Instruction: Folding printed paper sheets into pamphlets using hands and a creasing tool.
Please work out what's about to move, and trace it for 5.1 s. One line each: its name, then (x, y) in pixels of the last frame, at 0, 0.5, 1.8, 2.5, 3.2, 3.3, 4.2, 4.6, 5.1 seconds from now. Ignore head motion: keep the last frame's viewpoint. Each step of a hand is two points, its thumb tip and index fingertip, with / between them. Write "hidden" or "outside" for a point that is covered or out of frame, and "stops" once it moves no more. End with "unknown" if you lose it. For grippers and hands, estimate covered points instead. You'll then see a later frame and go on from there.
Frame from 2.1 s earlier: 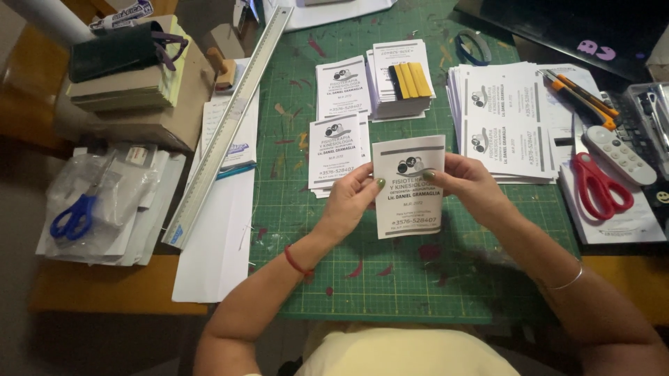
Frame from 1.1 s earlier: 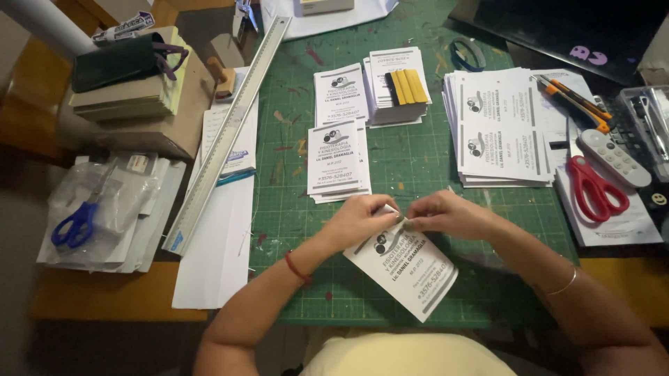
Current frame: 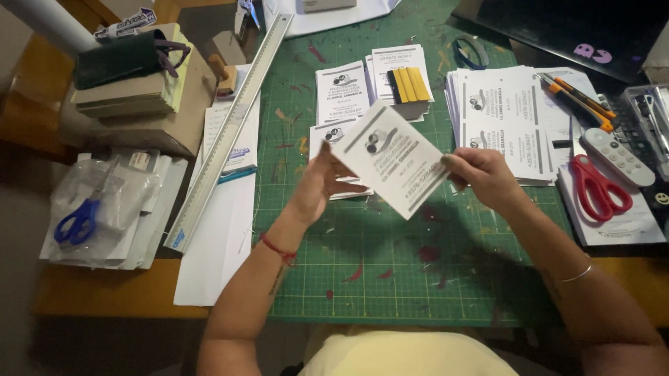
printed pamphlet sheet: (390, 160) (322, 134) (343, 158) stops
printed pamphlet sheet: (506, 122) (506, 122) (506, 122) (507, 118) (506, 119) (506, 120) (502, 121) (503, 121) (449, 122)
left hand: (325, 137)/(365, 154) (305, 135)/(306, 124) (364, 171)/(351, 146) (371, 174)/(366, 149) (377, 181)/(377, 158) (379, 181)/(377, 158) (380, 184)/(377, 159) (380, 184)/(377, 160) (405, 220)/(405, 172)
right hand: (444, 160)/(442, 180) (436, 168)/(439, 188) (473, 171)/(478, 137) (493, 142)/(493, 146) (485, 182)/(473, 159) (480, 183)/(475, 149) (462, 182)/(462, 144) (468, 170)/(465, 154) (501, 141)/(497, 141)

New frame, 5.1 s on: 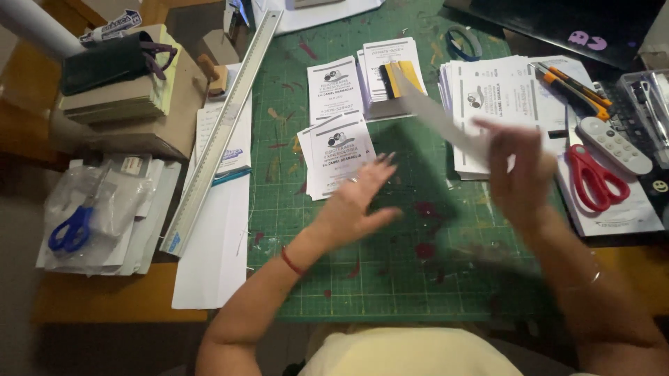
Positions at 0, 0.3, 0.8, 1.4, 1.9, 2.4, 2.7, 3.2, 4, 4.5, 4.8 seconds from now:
printed pamphlet sheet: (439, 118) (387, 155) (397, 178) (398, 184) (397, 184) (397, 187) (398, 188) (398, 193) (395, 193) (402, 259) (398, 249)
left hand: (400, 218)/(398, 168) (410, 233)/(393, 162) (385, 194)/(397, 182) (376, 179)/(380, 166) (377, 175)/(381, 169) (373, 174)/(382, 174) (376, 175)/(382, 180) (375, 176)/(378, 186) (367, 166)/(376, 176) (395, 217)/(394, 217) (389, 203)/(392, 209)
right hand: (494, 134)/(491, 134) (404, 226)/(397, 212) (405, 207)/(409, 158) (411, 191)/(402, 171) (417, 181)/(407, 164) (417, 179)/(407, 168) (417, 178)/(408, 170) (415, 177)/(405, 171) (426, 168)/(416, 172) (408, 220)/(406, 227) (406, 214)/(404, 225)

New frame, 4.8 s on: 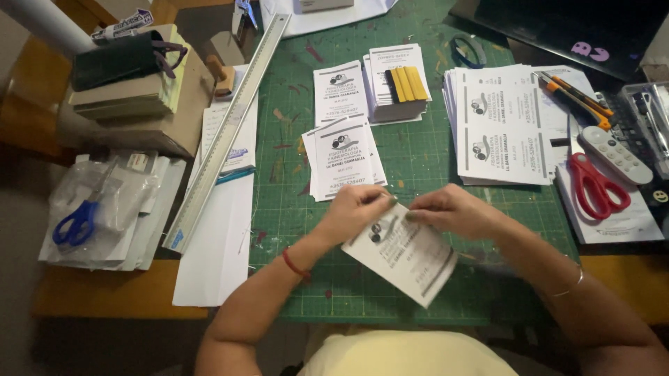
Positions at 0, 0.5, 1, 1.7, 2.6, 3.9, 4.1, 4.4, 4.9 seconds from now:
printed pamphlet sheet: (401, 252) (369, 215) (375, 154) (344, 170) (335, 157) stops
printed pamphlet sheet: (507, 124) (507, 124) (507, 124) (507, 124) (503, 122) (596, 47) (516, 78) (491, 116) (492, 118)
left hand: (393, 207)/(396, 213) (352, 168)/(362, 182) (324, 139)/(320, 130) (358, 175)/(331, 135) (364, 193)/(358, 147) (384, 203)/(387, 171) stops
right hand: (410, 218)/(407, 229) (416, 204)/(424, 222) (417, 177)/(415, 193) (404, 202)/(388, 191) (488, 144)/(486, 151) (643, 71)/(661, 55) (506, 122)/(508, 104) (474, 171)/(470, 161) (487, 162)/(481, 156)

